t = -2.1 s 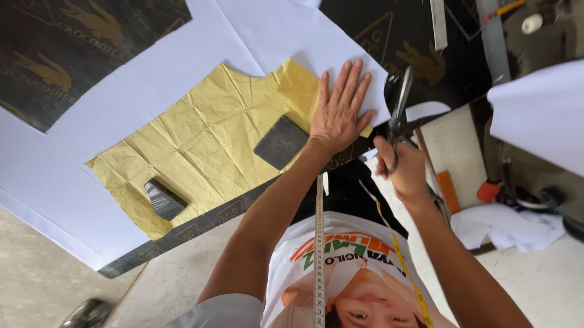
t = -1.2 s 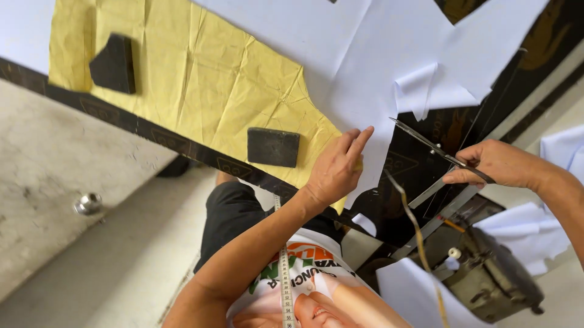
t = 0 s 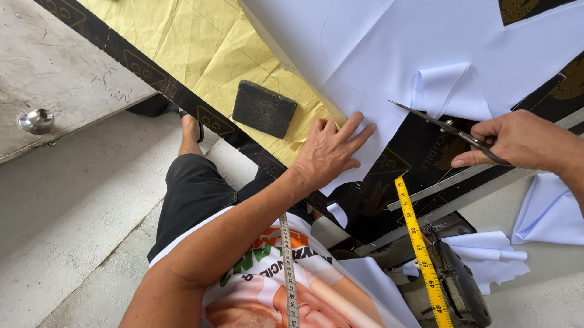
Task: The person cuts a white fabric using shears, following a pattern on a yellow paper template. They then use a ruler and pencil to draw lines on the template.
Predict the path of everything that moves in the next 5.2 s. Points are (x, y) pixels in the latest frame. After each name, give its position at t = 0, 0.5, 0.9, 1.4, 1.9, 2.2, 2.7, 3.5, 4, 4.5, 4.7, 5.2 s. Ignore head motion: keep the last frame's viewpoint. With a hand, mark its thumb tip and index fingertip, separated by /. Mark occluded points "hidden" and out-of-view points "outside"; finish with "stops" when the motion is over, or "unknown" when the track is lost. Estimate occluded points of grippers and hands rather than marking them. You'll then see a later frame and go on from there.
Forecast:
metal tailor shears: (448, 128) (450, 129) (451, 129) (444, 129) (429, 122) (416, 119) (407, 118) (394, 113) (382, 109) (367, 106) (361, 105) (342, 96)
yellow paper template: (214, 55) (215, 54) (214, 54) (206, 52) (207, 55) (205, 49) (196, 40) (182, 11) outside stops
left hand: (359, 165)/(373, 125) (359, 165)/(374, 125) (359, 166)/(374, 125) (359, 165)/(374, 125) (360, 165)/(371, 125) (357, 167)/(369, 124) (342, 115)/(311, 103) (312, 71)/outside (313, 67)/outside (311, 65)/outside (311, 66)/outside (307, 62)/outside
right hand: (453, 167)/(498, 154) (454, 167)/(501, 153) (460, 167)/(504, 156) (448, 166)/(491, 161) (431, 159)/(477, 153) (413, 157)/(452, 158) (401, 154)/(441, 158) (389, 149)/(434, 149) (373, 146)/(414, 149) (353, 141)/(388, 150) (345, 142)/(371, 152) (322, 128)/(347, 147)

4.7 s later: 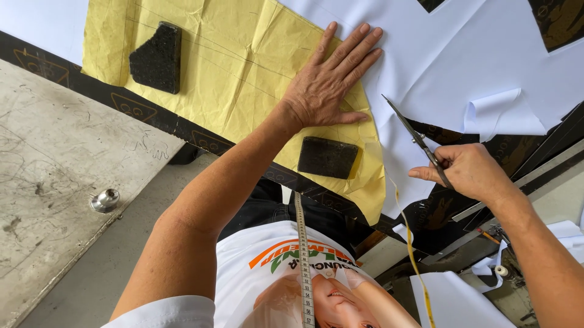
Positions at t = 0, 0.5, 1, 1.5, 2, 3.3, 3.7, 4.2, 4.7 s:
metal tailor shears: (419, 140) (403, 138) (389, 132) (375, 125) (372, 112) (379, 83) (377, 84) (386, 74) (480, 168)
rounded white fabric offcut: hidden hidden hidden (484, 67) (484, 67) (484, 67) (484, 67) (484, 67) (517, 111)
left hand: (377, 123)/(382, 47) (375, 123)/(381, 46) (372, 119)/(379, 46) (369, 112)/(378, 46) (368, 110)/(381, 48) (359, 97)/(381, 48) (358, 98)/(379, 48) (358, 98)/(378, 49) (355, 100)/(370, 57)
right hand: (410, 176)/(438, 182) (389, 169)/(417, 183) (369, 160)/(383, 180) (356, 145)/(359, 164) (355, 130)/(353, 151) (363, 98)/(350, 122) (362, 96)/(348, 121) (370, 79)/(357, 108) (464, 180)/(446, 193)

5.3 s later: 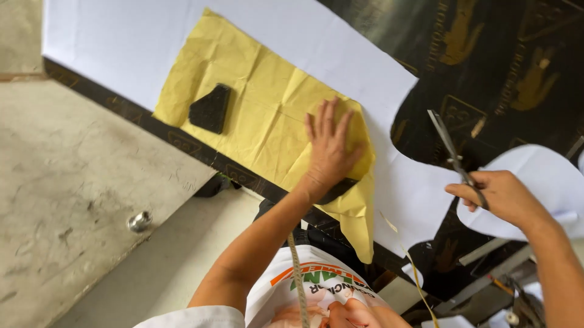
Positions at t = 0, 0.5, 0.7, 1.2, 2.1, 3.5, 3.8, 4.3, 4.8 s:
metal tailor shears: (455, 162) (459, 155) (448, 137) (435, 121) (414, 118) (381, 97) (372, 91) (352, 79) (335, 70)
yellow paper template: (274, 123) (290, 129) stops
left hand: (362, 142)/(351, 110) (415, 201)/(415, 175) (357, 121)/(323, 90) (368, 127)/(336, 87) (368, 126)/(336, 85) (301, 80)/(258, 47) (285, 72)/(255, 42) (257, 53)/(220, 16) (253, 52)/(219, 16)
right hand: (448, 188)/(469, 207) (461, 182)/(484, 198) (459, 162)/(476, 172) (446, 155)/(480, 143) (417, 152)/(455, 144) (384, 135)/(420, 120) (376, 125)/(417, 107) (357, 117)/(393, 90) (338, 106)/(372, 86)

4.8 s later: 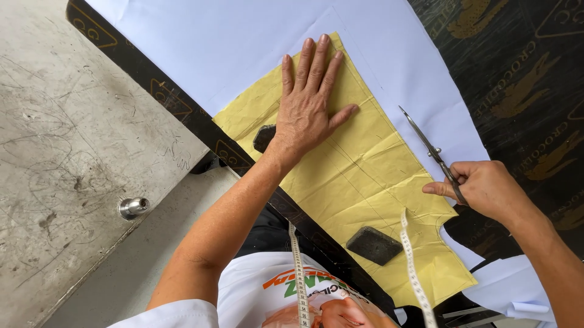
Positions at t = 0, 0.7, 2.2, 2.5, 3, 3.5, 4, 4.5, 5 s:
metal tailor shears: (434, 154) (414, 127) (376, 70) (372, 70) (381, 91) (325, 263) (167, 185) (166, 135) (169, 131)
large white fabric sheet: (214, 46) (214, 46) (214, 46) (214, 46) (214, 46) (214, 46) (214, 46) outside outside
left hand: (361, 105)/(340, 52) (352, 96)/(336, 45) (346, 92)/(332, 39) (345, 92)/(330, 39) (345, 100)/(329, 45) (239, 104)/(256, 70) (169, 83)/(191, 60) (187, 85)/(194, 95) (191, 92)/(175, 102)
right hand: (425, 191)/(472, 193) (401, 164)/(438, 170) (361, 115)/(405, 115) (357, 114)/(403, 112) (359, 134)/(418, 140) (293, 277)/(301, 308) (131, 194)/(132, 220) (126, 135)/(127, 157) (130, 129)/(125, 159)

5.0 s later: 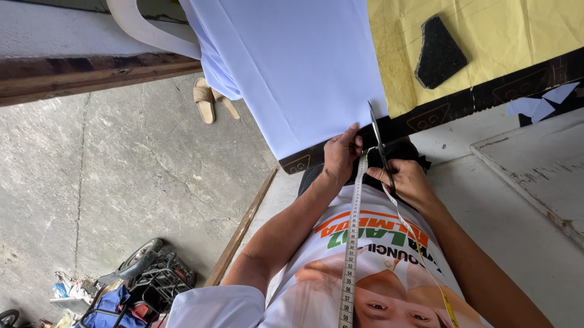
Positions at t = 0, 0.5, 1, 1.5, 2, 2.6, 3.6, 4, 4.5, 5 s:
metal tailor shears: (380, 145) (374, 125) (369, 104) (364, 86) (366, 73) (358, 52) (350, 18) (347, 17) outside outside
large white fabric sheet: (297, 68) (294, 60) (288, 49) (269, 21) stops
left hand: (357, 123)/(359, 138) (359, 123)/(360, 138) (359, 124)/(359, 140) (361, 126)/(367, 141) (333, 36)/outside (333, 35)/outside (329, 36)/(315, 1) (330, 34)/outside (331, 34)/outside (326, 36)/(309, 1)
right hand: (366, 168)/(385, 186) (358, 150)/(375, 169) (355, 128)/(369, 149) (349, 112)/(366, 132) (351, 108)/(369, 126) (345, 91)/(363, 111) (334, 53)/(351, 76) (340, 52)/(356, 79) (330, 18)/(355, 39) outside/(352, 18)

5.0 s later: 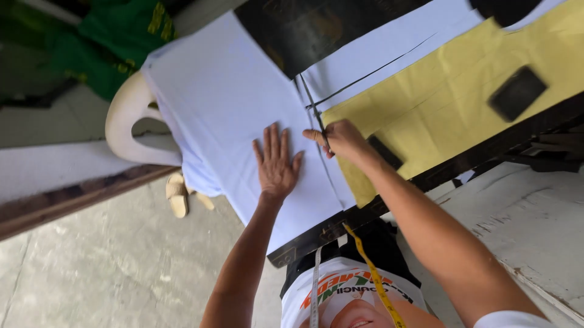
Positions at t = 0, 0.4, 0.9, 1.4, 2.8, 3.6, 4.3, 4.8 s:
metal tailor shears: (313, 108) (430, 192) (568, 177) outside outside stops
large white fabric sheet: (242, 123) (243, 138) (280, 185) stops
long white fabric strip: (388, 47) (388, 47) (440, 17) outside hidden hidden hidden hidden
angular black stone weight: (386, 152) (386, 152) (386, 152) (386, 152) (386, 152) (396, 157) (402, 172) (485, 103)
rectangular black stone weight: (517, 93) (517, 93) (517, 93) (517, 93) (517, 93) (524, 105) (528, 105) outside
left hand: (302, 153)/(285, 130) (277, 139)/(264, 123) (382, 48)/(376, 50) outside (380, 159)/(362, 146) (418, 167)/(388, 159) (424, 162)/(380, 182) (510, 113)/(462, 102)
right hand: (303, 133)/(322, 146) (421, 219)/(433, 238) (568, 191)/(576, 211) outside outside (552, 120)/(531, 87) (555, 124)/(534, 90) outside

